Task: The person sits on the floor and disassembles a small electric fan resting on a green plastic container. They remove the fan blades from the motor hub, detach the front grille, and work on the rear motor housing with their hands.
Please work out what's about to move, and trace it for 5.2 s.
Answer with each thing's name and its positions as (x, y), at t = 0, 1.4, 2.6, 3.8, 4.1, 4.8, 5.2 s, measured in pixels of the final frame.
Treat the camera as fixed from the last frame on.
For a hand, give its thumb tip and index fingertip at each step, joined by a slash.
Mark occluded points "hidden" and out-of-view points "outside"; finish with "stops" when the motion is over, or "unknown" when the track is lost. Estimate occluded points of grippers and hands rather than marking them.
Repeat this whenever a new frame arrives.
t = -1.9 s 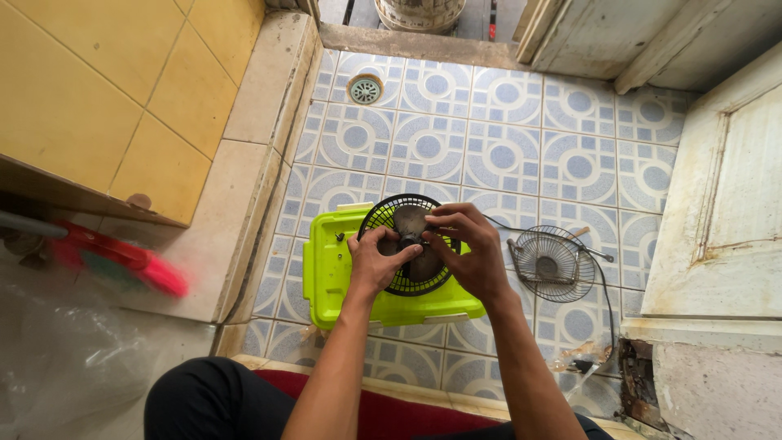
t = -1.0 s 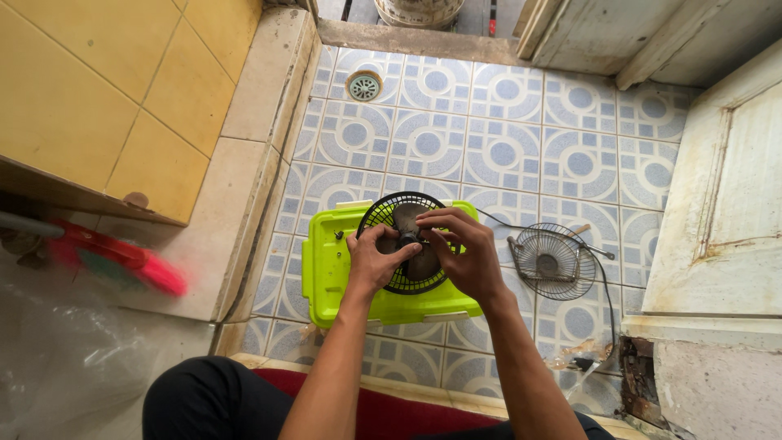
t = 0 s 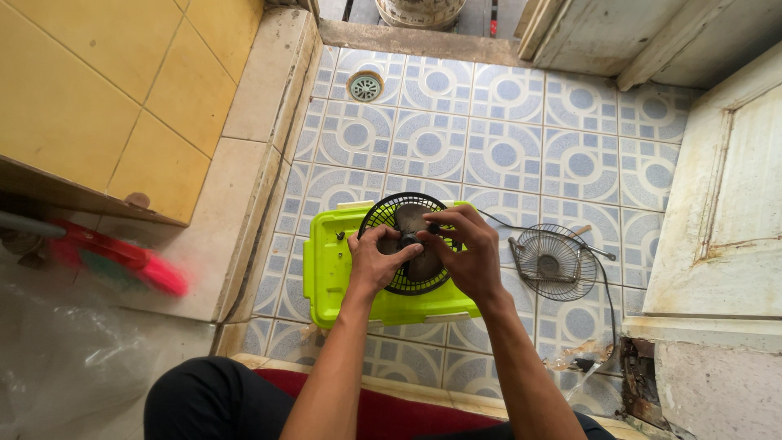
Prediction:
right hand: (424, 236)/(424, 215) (433, 231)/(422, 215) (434, 231)/(427, 212) (436, 231)/(430, 210) (446, 227)/(432, 208) (439, 231)/(436, 207) (434, 233)/(439, 207)

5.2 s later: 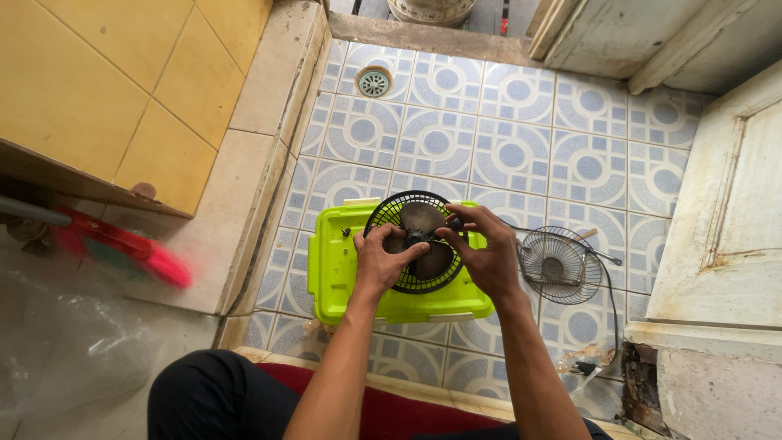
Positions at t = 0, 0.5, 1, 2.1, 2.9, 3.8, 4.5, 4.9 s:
small black fan with blades and rear grille: (417, 242) (419, 246) (433, 247) stops
black-handled screwdriver: (450, 225) (457, 227) (480, 227) (439, 247) (432, 245) (429, 246) (426, 249) (428, 240)
left hand: (425, 250)/(403, 240) (429, 256)/(405, 238) (436, 269)/(419, 246) (450, 273)/(409, 226) (452, 276)/(410, 235) (447, 275)/(406, 232) (444, 262)/(422, 242) (438, 257)/(421, 244)
right hand: (439, 232)/(446, 206) (453, 234)/(453, 223) (472, 233)/(474, 219) (436, 257)/(440, 236) (428, 255)/(434, 239) (426, 257)/(432, 236) (420, 255)/(416, 234) (425, 249)/(427, 221)

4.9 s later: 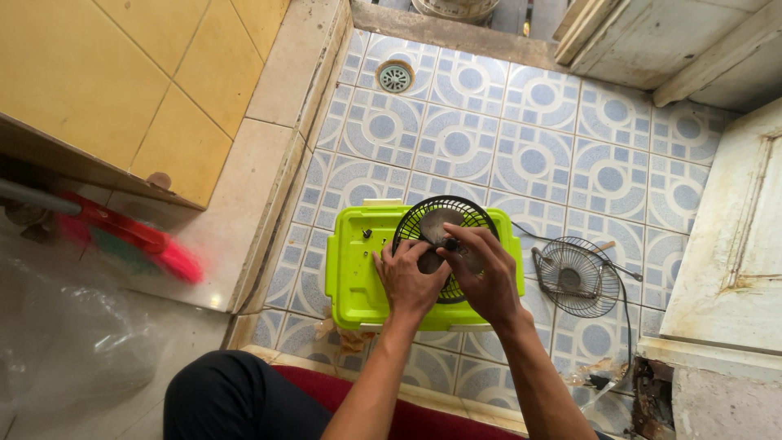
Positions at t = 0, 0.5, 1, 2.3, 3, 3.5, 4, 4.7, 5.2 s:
black-handled screwdriver: (447, 244) (443, 247) (443, 245) (445, 245) (446, 241) (440, 245) (436, 248) (436, 246) (431, 239)
right hand: (443, 254)/(448, 226) (440, 255)/(440, 234) (447, 251)/(447, 236) (441, 253)/(444, 231) (447, 251)/(446, 229) (436, 256)/(439, 236) (435, 255)/(436, 238) (442, 254)/(430, 240) (446, 257)/(427, 238)

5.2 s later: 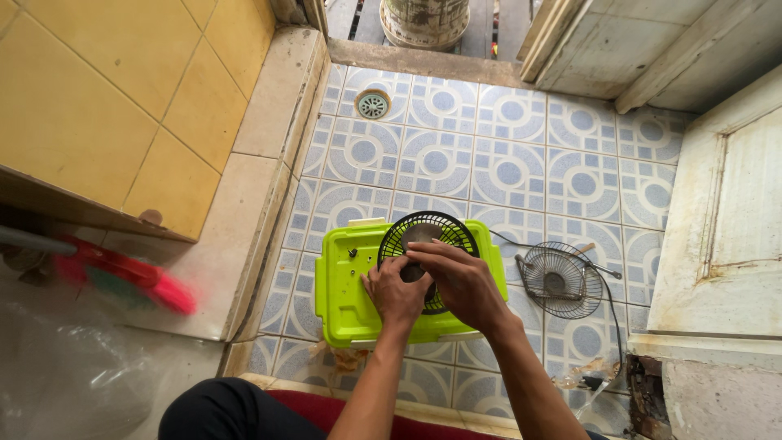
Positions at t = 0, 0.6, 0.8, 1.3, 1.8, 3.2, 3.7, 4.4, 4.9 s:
right hand: (433, 270)/(411, 253) (426, 264)/(414, 245) (421, 267)/(413, 251) (423, 266)/(415, 246) (412, 269)/(421, 251) (417, 271)/(414, 252) (424, 264)/(415, 246) (422, 268)/(416, 245) (410, 273)/(416, 254)

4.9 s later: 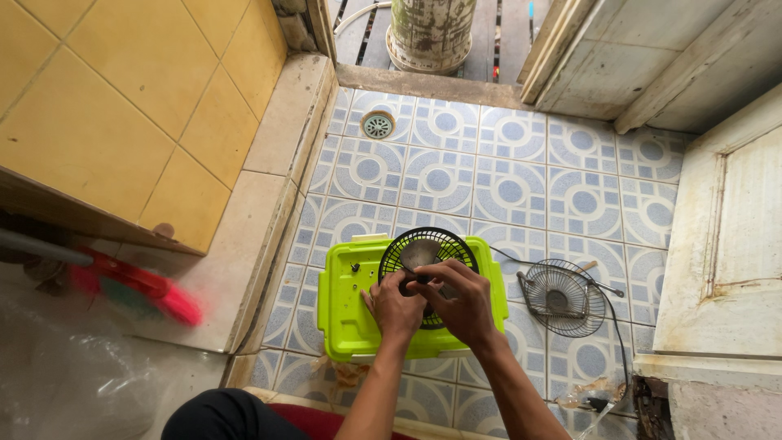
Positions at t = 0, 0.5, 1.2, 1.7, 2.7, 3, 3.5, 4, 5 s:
black-handled screwdriver: (419, 279) (418, 277) (415, 273) (422, 274) (416, 275) (412, 275) (429, 273) (434, 270) (438, 271)
left hand: (438, 282)/(415, 281) (440, 284)/(414, 282) (434, 286)/(414, 280) (440, 285)/(413, 283) (434, 288)/(401, 260) (434, 288)/(397, 254) (442, 295)/(420, 255) (445, 288)/(431, 268) (444, 285)/(433, 265)
right hand: (412, 288)/(418, 269) (413, 289)/(417, 269) (425, 280)/(417, 264) (418, 286)/(424, 261) (426, 280)/(416, 266) (421, 283)/(416, 267) (430, 282)/(432, 260) (440, 278)/(432, 262) (435, 282)/(439, 256)

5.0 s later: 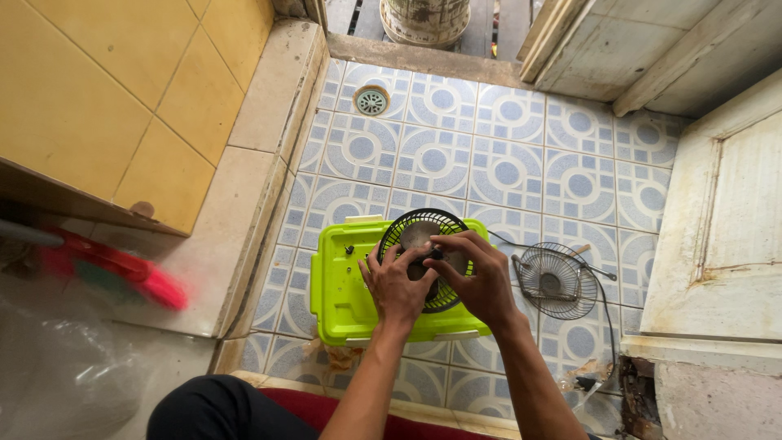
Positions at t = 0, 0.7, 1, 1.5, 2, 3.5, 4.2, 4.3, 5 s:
right hand: (430, 266)/(435, 239) (429, 259)/(427, 243) (418, 263)/(419, 245) (412, 270)/(418, 249) (414, 263)/(414, 247) (430, 256)/(424, 237) (430, 262)/(418, 245) (424, 262)/(418, 245) (421, 268)/(419, 249)

